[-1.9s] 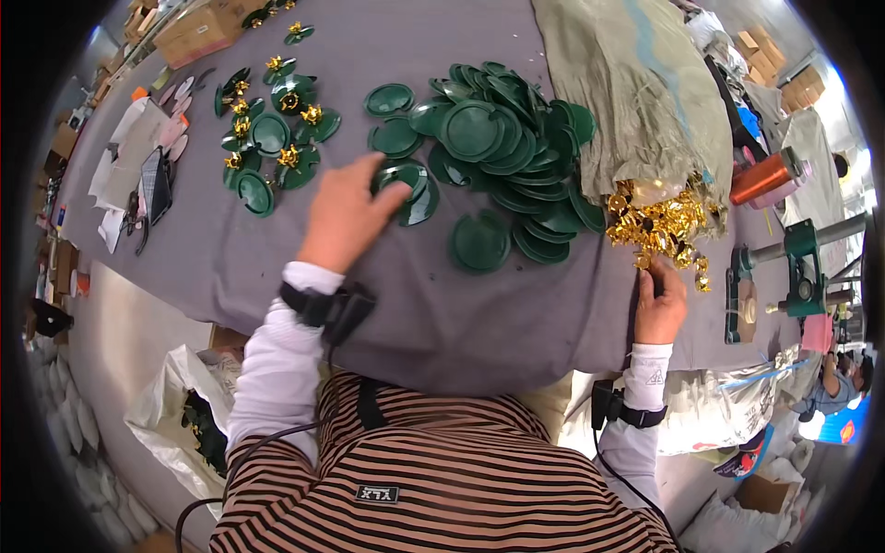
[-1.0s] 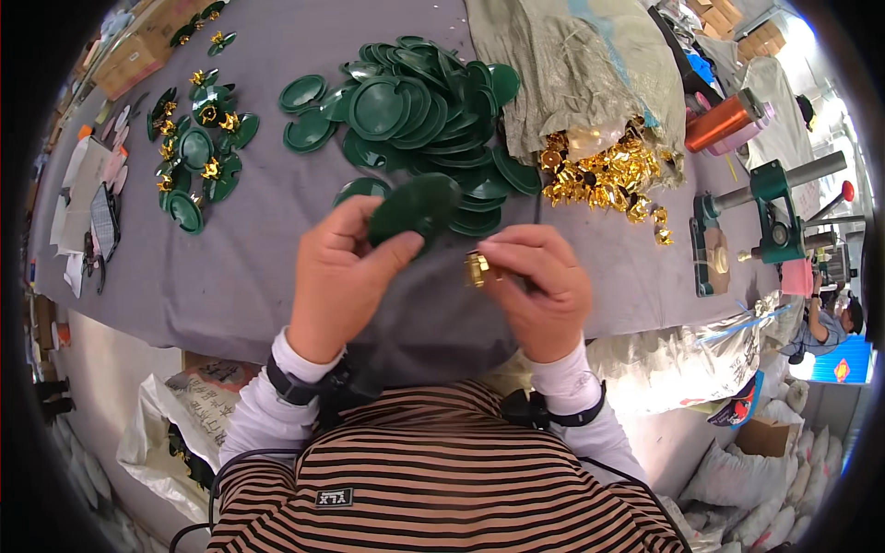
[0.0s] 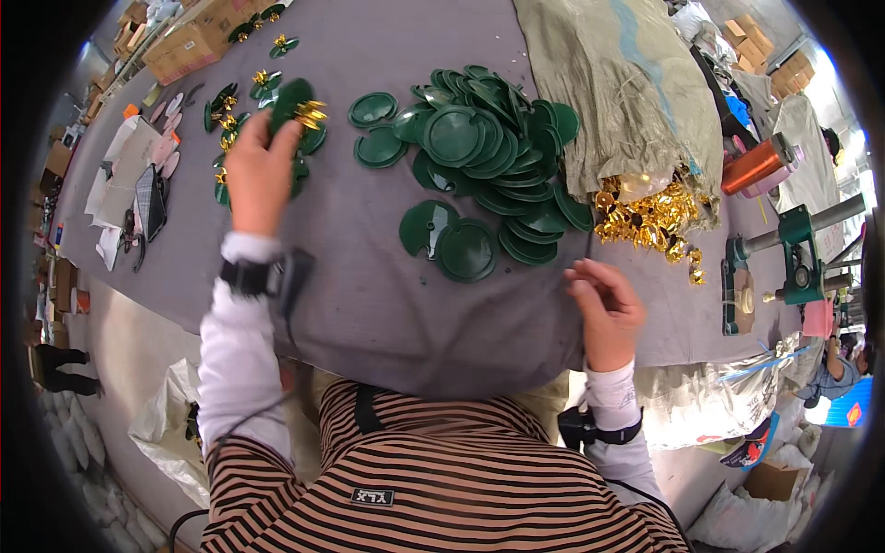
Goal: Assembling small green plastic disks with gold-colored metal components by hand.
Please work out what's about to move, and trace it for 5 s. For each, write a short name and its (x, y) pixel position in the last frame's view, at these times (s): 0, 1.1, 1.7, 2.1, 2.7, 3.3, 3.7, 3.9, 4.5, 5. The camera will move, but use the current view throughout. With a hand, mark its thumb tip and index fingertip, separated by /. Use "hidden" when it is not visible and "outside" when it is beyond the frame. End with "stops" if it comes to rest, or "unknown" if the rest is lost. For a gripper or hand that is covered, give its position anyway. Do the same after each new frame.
green plastic disk: (289, 105) (331, 85) stops
gold metal component: (311, 113) (322, 98) stops
green plastic disk: (372, 109) (405, 170) (529, 255) (529, 268) hidden hidden hidden hidden hidden hidden
gold metal component: hidden (668, 282) (544, 278) (536, 282) hidden hidden hidden hidden hidden hidden
green plastic disk: (380, 145) (380, 145) (380, 145) (380, 145) (380, 145) (499, 214) (558, 267) (561, 279) hidden hidden
gold metal component: hidden hidden hidden hidden hidden (673, 264) (552, 295) (557, 302) hidden hidden
gold metal component: hidden hidden hidden hidden hidden hidden hidden hidden (676, 246) (658, 277)
left hand: (294, 124)/(283, 114) (397, 195)/(395, 185) (516, 287)/(519, 261) (507, 293)/(523, 267) (369, 179)/(369, 142) (475, 227)/(482, 206) (533, 293)/(545, 270) (532, 305)/(547, 271) (291, 118)/(269, 87) (431, 246)/(425, 203)
right hand: (577, 286)/(583, 265) (661, 289)/(672, 278) (535, 294)/(557, 276) (532, 293)/(549, 267) (622, 279)/(635, 263) (671, 271)/(682, 258) (561, 298)/(564, 281) (559, 303)/(563, 286) (676, 249)/(684, 242) (653, 283)/(659, 273)

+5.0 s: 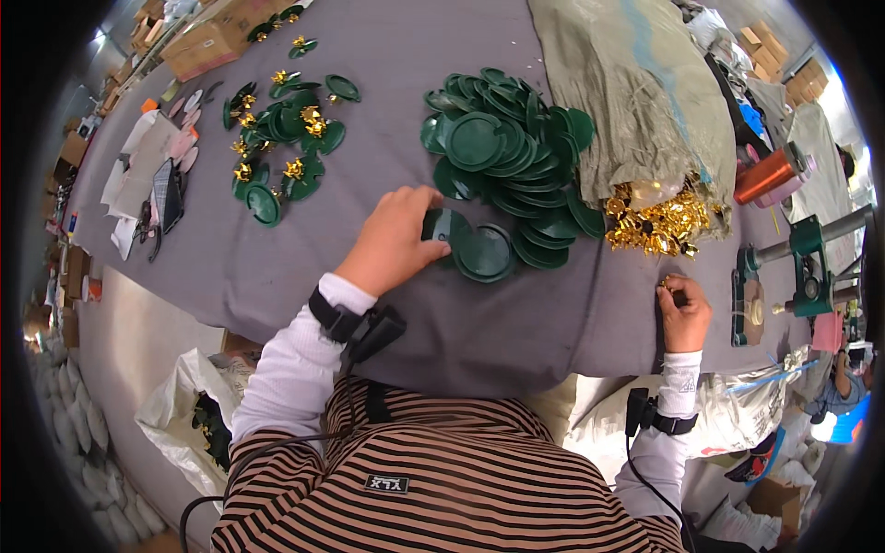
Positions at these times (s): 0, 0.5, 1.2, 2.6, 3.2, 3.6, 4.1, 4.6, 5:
green plastic disk: (445, 232) (497, 236) (518, 273) (348, 140) (348, 140) hidden hidden hidden hidden
gold metal component: (666, 283) (545, 276) (529, 284) hidden hidden hidden hidden hidden hidden
green plastic disk: (484, 252) (484, 252) (484, 252) (558, 264) (533, 266) hidden hidden hidden hidden
gold metal component: hidden hidden hidden (580, 282) (545, 278) hidden hidden hidden hidden
pile of green plastic disks: (512, 155) (512, 155) (512, 155) (512, 155) (512, 155) (512, 155) (523, 165) (527, 182) (527, 182)
left hand: (443, 248)/(437, 205) (494, 258)/(493, 242) (504, 295)/(521, 273) (548, 277)/(545, 270) (520, 289)/(525, 266) (376, 84)/(364, 58) (471, 132)/(461, 127) (513, 257)/(509, 215) (473, 317)/(486, 285)
right hand: (662, 289)/(668, 279) (537, 291)/(559, 263) (529, 301)/(541, 272) (578, 299)/(594, 287) (534, 297)/(556, 265) (574, 298)/(591, 272) (677, 278)/(682, 265) (676, 299)/(688, 295) (693, 287)/(705, 281)

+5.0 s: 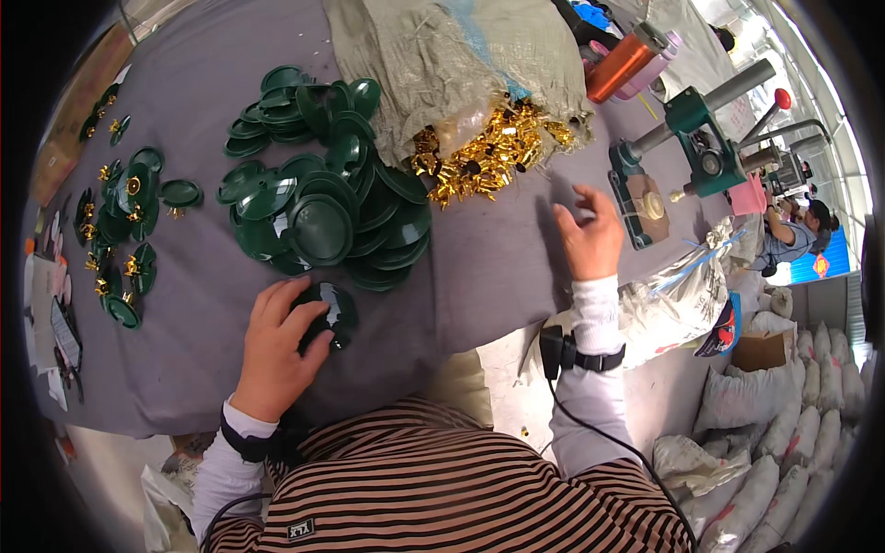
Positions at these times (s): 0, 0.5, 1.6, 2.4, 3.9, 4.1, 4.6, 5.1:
green plastic disk: (328, 315) (327, 320) (381, 289) (132, 238) stops
gold metal component: hidden (480, 165) (409, 299) hidden hidden hidden hidden hidden
green plastic disk: hidden hidden hidden hidden (249, 217) (129, 175) hidden hidden
gold metal component: hidden hidden hidden (429, 164) (269, 229) (146, 179) hidden hidden
green plastic disk: hidden hidden hidden hidden hidden (265, 190) (288, 209) (287, 226)
gold metal component: hidden hidden hidden hidden hidden (454, 207) (472, 225) (432, 219)
left hand: (326, 340)/(319, 306) (324, 335)/(308, 286) (380, 317)/(378, 286) (270, 250)/(253, 213) (240, 240)/(228, 227) (125, 187)/(116, 172) (288, 202)/(275, 171) (271, 229)/(262, 184)
right hand: (565, 208)/(577, 197) (483, 188)/(491, 158) (403, 310)/(417, 287) (439, 169)/(430, 153) (368, 287)/(362, 255) (467, 227)/(464, 198) (474, 238)/(485, 225) (427, 240)/(437, 200)

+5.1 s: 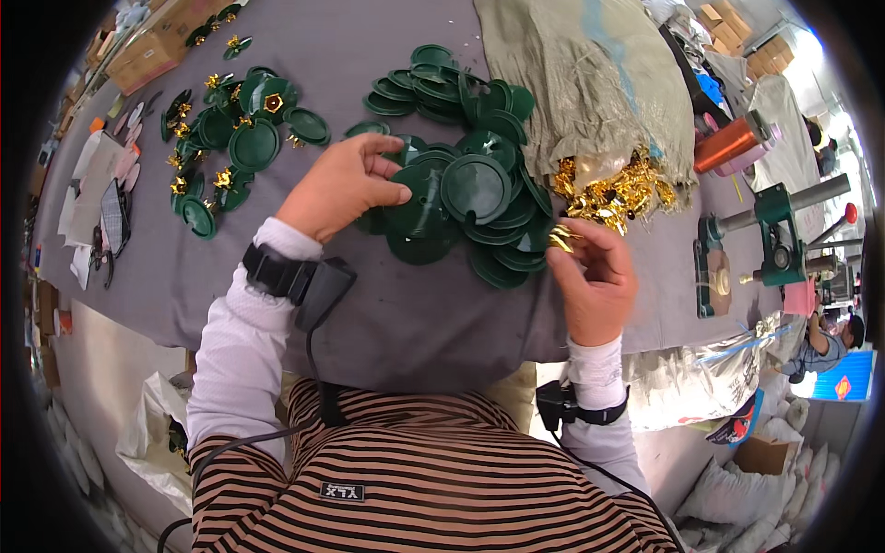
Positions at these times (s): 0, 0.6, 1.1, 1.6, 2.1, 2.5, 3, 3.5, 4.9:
green plastic disk: (418, 196) (473, 246) (284, 81) (354, 79) stops
gold metal component: (563, 238) (488, 257) (300, 90) (349, 92) stops
green plastic disk: (476, 188) (476, 188) (476, 188) (498, 209) (509, 241) (381, 180) hidden hidden hidden
gold metal component: hidden hidden (597, 243) (592, 264) (515, 273) (402, 194) hidden hidden hidden
green plastic disk: hidden (439, 178) (439, 178) (439, 178) (439, 178) (439, 178) (440, 173) (480, 160) hidden
gold metal component: hidden hidden hidden hidden hidden hidden (595, 240) (532, 245) hidden
left hand: (407, 192)/(403, 148) (457, 277)/(455, 253) (276, 107)/(269, 96) (477, 242)/(488, 224) (489, 270)/(485, 250) (369, 191)/(364, 172) (449, 201)/(440, 167) (443, 175)/(445, 153) (379, 200)/(377, 158)
right hand: (551, 254)/(572, 223) (482, 273)/(496, 248) (598, 257)/(615, 240) (591, 273)/(601, 258) (530, 273)/(529, 256) (514, 280)/(524, 264) (593, 250)/(604, 238) (546, 249)/(552, 225) (576, 232)/(585, 212)

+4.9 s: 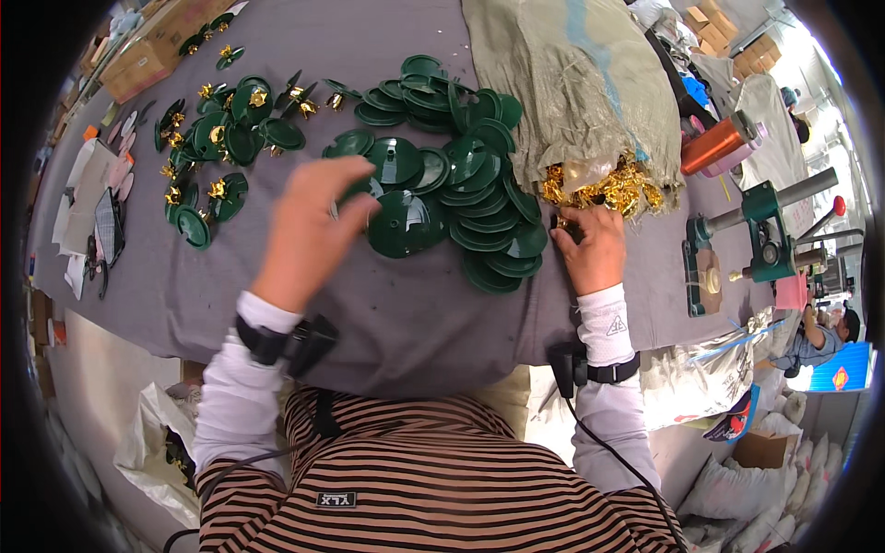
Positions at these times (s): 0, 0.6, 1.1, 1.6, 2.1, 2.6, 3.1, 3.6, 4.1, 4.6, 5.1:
pile of green plastic disks: (445, 169) (445, 169) (445, 169) (445, 169) (428, 180) (428, 213) (441, 198) stops
green plastic disk: (405, 223) (448, 243) (475, 257) hidden hidden hidden hidden hidden hidden hidden hidden
gold metal component: (564, 221) (473, 260) (487, 269) hidden hidden hidden hidden hidden hidden hidden hidden
gold metal component: hidden hidden hidden hidden hidden hidden hidden hidden (548, 250) (549, 259) (561, 267)
left hand: (366, 209)/(363, 166) (449, 265)/(442, 228) (455, 289)/(467, 250) (215, 115)/(209, 82) (430, 68)/(424, 64) (421, 134)/(411, 124) (392, 223)/(400, 201) (380, 223)/(411, 196) (379, 202)/(386, 182) (392, 189)/(379, 175) (446, 259)/(447, 243)
right hand: (561, 234)/(569, 214) (467, 280)/(484, 249) (479, 283)/(496, 256) (506, 214)/(515, 186) (441, 117)/(452, 97) (466, 215)/(487, 175) (594, 249)/(603, 234) (545, 238)/(562, 222) (538, 258)/(554, 245) (540, 269)/(555, 253) (545, 280)/(571, 262)

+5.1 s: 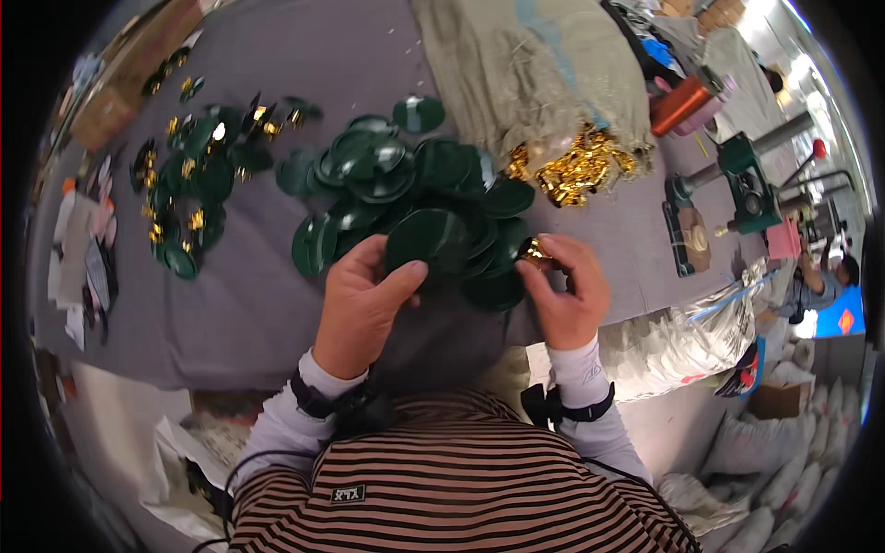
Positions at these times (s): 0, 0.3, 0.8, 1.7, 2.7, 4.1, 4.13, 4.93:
green plastic disk: (426, 245) (443, 261) (472, 272) (221, 211) (221, 211) hidden hidden hidden
gold metal component: (535, 250) (466, 278) (481, 282) hidden hidden hidden hidden hidden
green plastic disk: (314, 245) (314, 245) (314, 245) (318, 253) (400, 277) hidden hidden hidden
gold metal component: hidden hidden hidden (574, 207) (429, 288) hidden hidden hidden
green plastic disk: hidden hidden hidden hidden (333, 240) (346, 222) (346, 223) (418, 272)
gold metal component: hidden hidden hidden hidden (543, 227) (568, 226) (571, 227) (436, 288)
left hand: (416, 260)/(416, 245) (437, 291)/(434, 265) (455, 306)/(466, 267) (334, 269)/(317, 231) (402, 299)/(396, 275) (330, 250)/(325, 231) (330, 252)/(324, 235) (422, 299)/(421, 280)
right hand: (521, 265)/(544, 243) (463, 293)/(475, 268) (475, 296)/(490, 271) (568, 214)/(581, 203) (435, 302)/(438, 277) (565, 230)/(567, 216) (569, 233)/(570, 219) (447, 296)/(454, 280)

